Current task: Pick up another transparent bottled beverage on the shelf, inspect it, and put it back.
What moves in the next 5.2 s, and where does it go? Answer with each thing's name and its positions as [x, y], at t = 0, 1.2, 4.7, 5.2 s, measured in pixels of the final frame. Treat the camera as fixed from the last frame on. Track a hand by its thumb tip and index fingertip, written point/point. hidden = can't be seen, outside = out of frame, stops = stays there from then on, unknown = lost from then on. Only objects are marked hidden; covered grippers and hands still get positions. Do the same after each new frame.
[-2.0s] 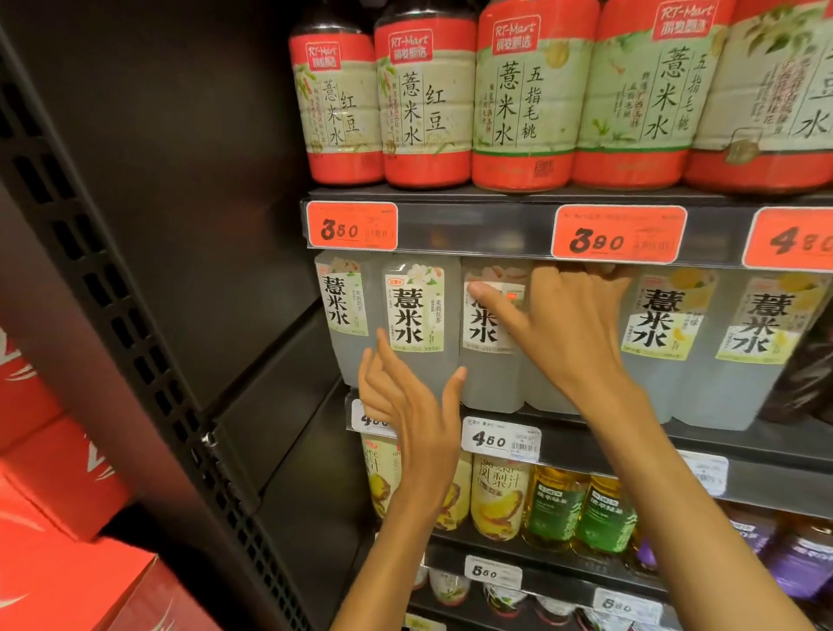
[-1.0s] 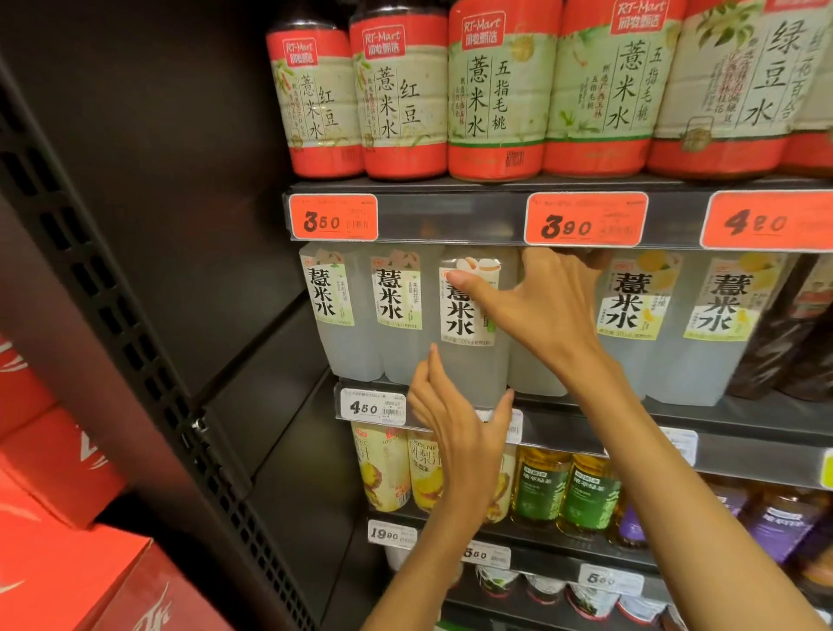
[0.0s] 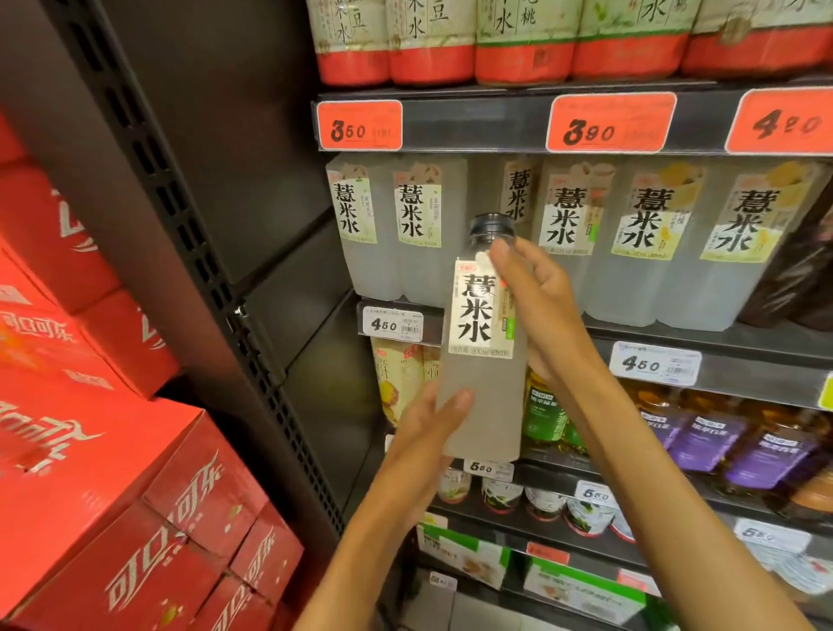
clear barley water bottle with black cap: [485, 342] [488, 357] [513, 323] [525, 341]
left hand: [484, 396]/[473, 367] [448, 382]/[488, 355] [520, 408]/[481, 322] [540, 427]/[542, 381]
right hand: [485, 252]/[478, 243] [472, 230]/[484, 230] [503, 366]/[483, 277] [575, 232]/[514, 232]

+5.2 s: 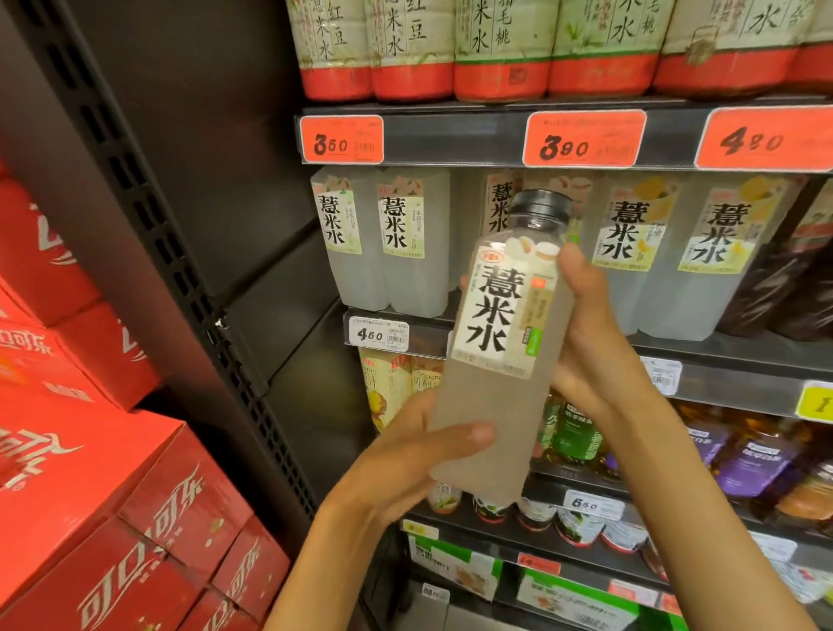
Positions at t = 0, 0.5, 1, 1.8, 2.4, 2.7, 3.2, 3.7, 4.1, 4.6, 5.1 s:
clear barley water bottle with black cap: [502, 351] [500, 354] [507, 340] [521, 352] [490, 336] [504, 376] [486, 337] [493, 339] [471, 321] [474, 282] [469, 270]
left hand: [515, 438]/[520, 391] [512, 462]/[499, 380] [520, 429]/[478, 355] [517, 436]/[502, 383] [533, 448]/[486, 357] [517, 484]/[507, 408] [463, 376]/[487, 356] [474, 382]/[486, 350] [464, 347]/[486, 333] [453, 310]/[466, 300] [444, 296]/[443, 275]
right hand: [546, 245]/[493, 244] [506, 248]/[478, 251] [539, 234]/[483, 234] [571, 234]/[491, 241] [491, 247]/[474, 230] [540, 257]/[457, 234] [519, 225]/[488, 218] [483, 225]/[495, 214] [471, 260]/[479, 244] [468, 235]/[516, 213] [459, 247]/[515, 185]

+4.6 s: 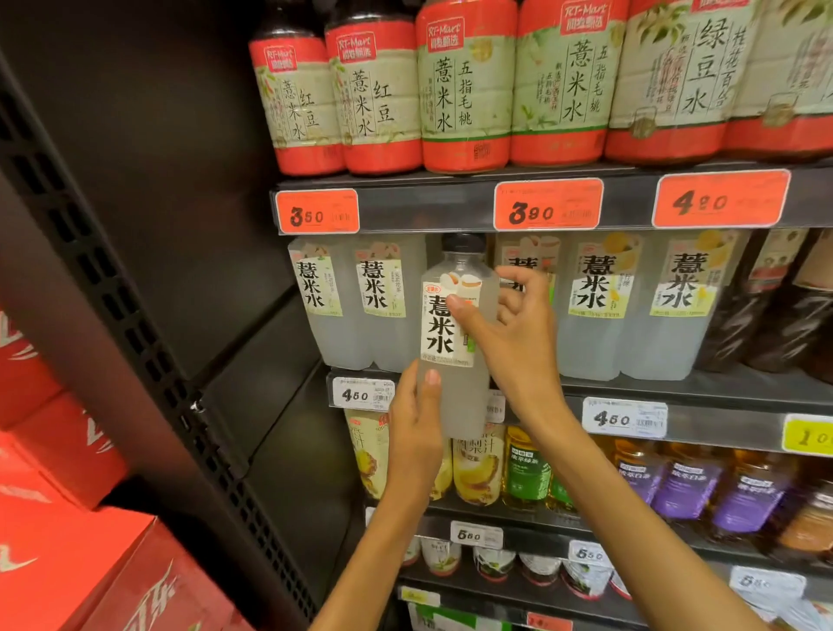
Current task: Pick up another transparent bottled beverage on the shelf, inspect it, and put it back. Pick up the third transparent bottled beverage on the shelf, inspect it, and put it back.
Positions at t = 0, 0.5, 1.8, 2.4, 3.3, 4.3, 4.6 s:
clear barley water bottle with black cap: [457, 341] [449, 327] [454, 305] stops
clear barley water bottle with black cap: [530, 263] [530, 263] [530, 263] [547, 308] [557, 345] [558, 482] [530, 466]
left hand: [438, 370]/[450, 356] [428, 355]/[425, 332] [487, 358]/[420, 333] [544, 375]/[480, 338] [560, 422]/[482, 365] [535, 494]/[527, 442] [537, 487]/[513, 422]
right hand: [447, 296]/[491, 271] [439, 307]/[488, 245] [515, 263]/[568, 285] [489, 267]/[548, 278] [528, 248]/[554, 278] [533, 320]/[467, 313] [490, 307]/[480, 290]

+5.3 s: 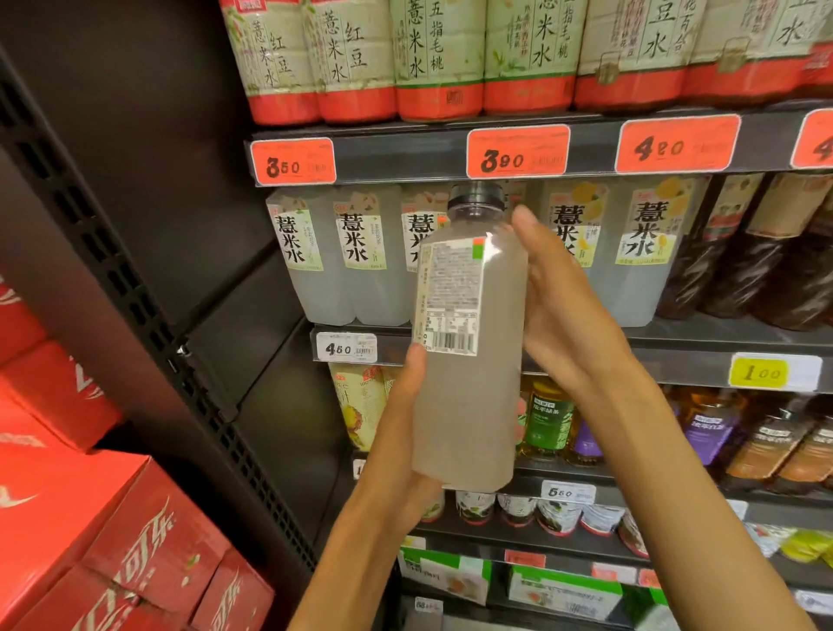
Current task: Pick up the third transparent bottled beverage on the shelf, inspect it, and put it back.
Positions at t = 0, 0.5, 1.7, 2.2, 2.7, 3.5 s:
clear barley water bottle with black cap: [469, 341] [470, 327] [464, 360] [492, 345] [493, 354] [517, 347]
left hand: [428, 342]/[497, 345] [463, 373]/[488, 351] unknown
right hand: [503, 215]/[455, 226] [454, 231]/[456, 221] [448, 245]/[442, 256] [516, 230]/[470, 253] [517, 245]/[483, 273] [519, 248]/[484, 253]

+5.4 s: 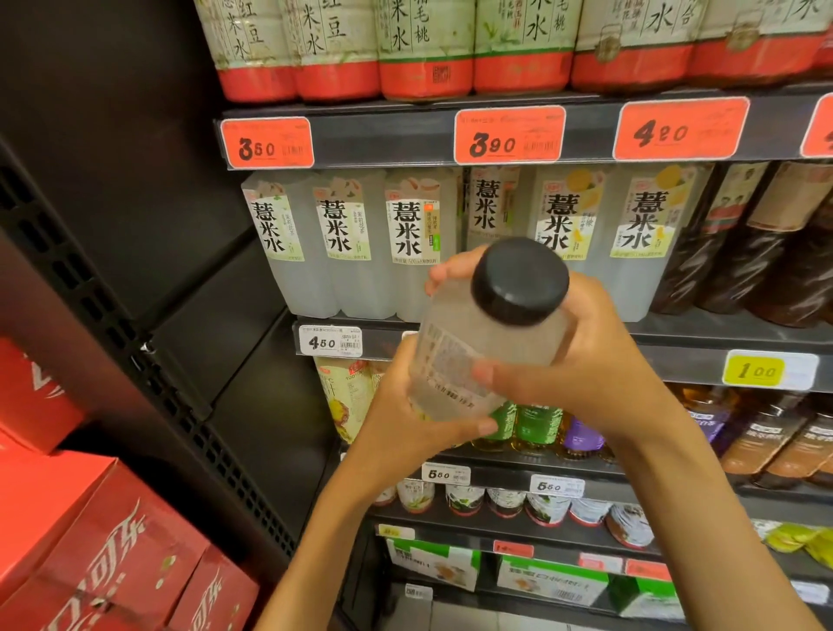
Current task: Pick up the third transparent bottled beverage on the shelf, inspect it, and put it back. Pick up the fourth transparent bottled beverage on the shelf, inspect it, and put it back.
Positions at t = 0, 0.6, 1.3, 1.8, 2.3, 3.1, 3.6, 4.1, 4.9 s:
clear barley water bottle with black cap: [479, 338] [478, 336] [496, 316] [496, 340] [490, 286] [484, 265] [492, 257] [493, 252] [497, 245]
left hand: [492, 423]/[465, 340] [503, 404]/[487, 373] [533, 414]/[463, 334] [547, 430]/[501, 378] [514, 357]/[464, 305] [513, 341]/[455, 283] [517, 327]/[447, 272] [511, 340]/[456, 284] [543, 328]/[510, 287]
right hand: [463, 362]/[452, 272] [468, 280]/[485, 234] [515, 268]/[497, 238] [500, 251]/[476, 251] [484, 241]/[503, 209] [470, 224]/[535, 174] [484, 234]/[529, 196] [482, 243]/[535, 179] [579, 195]/[619, 223]

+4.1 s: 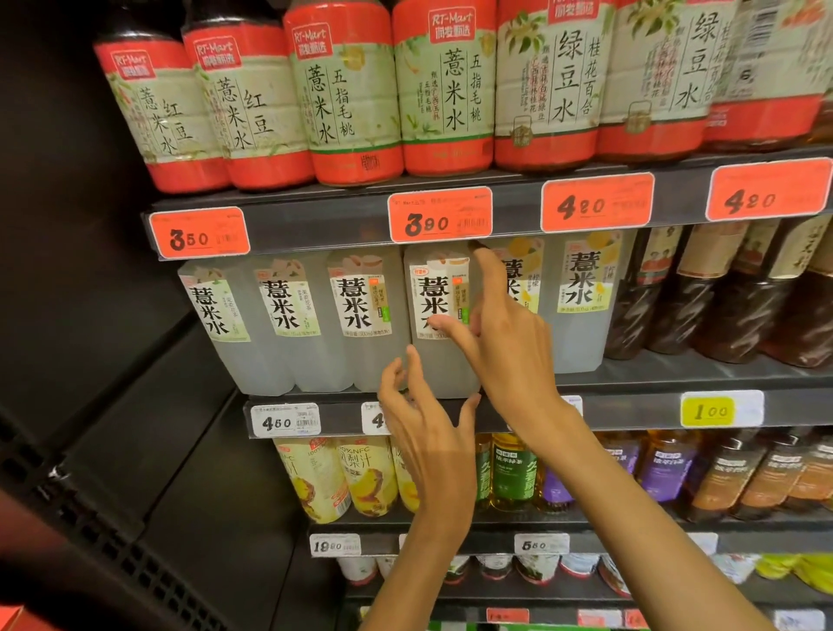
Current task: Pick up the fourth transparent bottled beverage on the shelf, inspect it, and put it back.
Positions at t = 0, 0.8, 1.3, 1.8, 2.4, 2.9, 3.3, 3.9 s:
clear lemon barley water bottle with yellow cap: [521, 286] [521, 286] [524, 311] [529, 328] [565, 429] [585, 500] [548, 484] [555, 466]
left hand: [473, 401]/[410, 351] [502, 387]/[465, 349] [523, 391]/[476, 353] [551, 394]/[471, 356] [591, 540]/[527, 437] [597, 601]/[577, 506] [474, 479]/[534, 454] [501, 476]/[531, 455]
right hand: [430, 312]/[474, 247] [520, 258]/[561, 281] [502, 263]/[552, 251] [542, 238]/[553, 252] [560, 328]/[525, 304] [621, 336]/[531, 308] [529, 357]/[545, 304] [514, 335]/[519, 317]

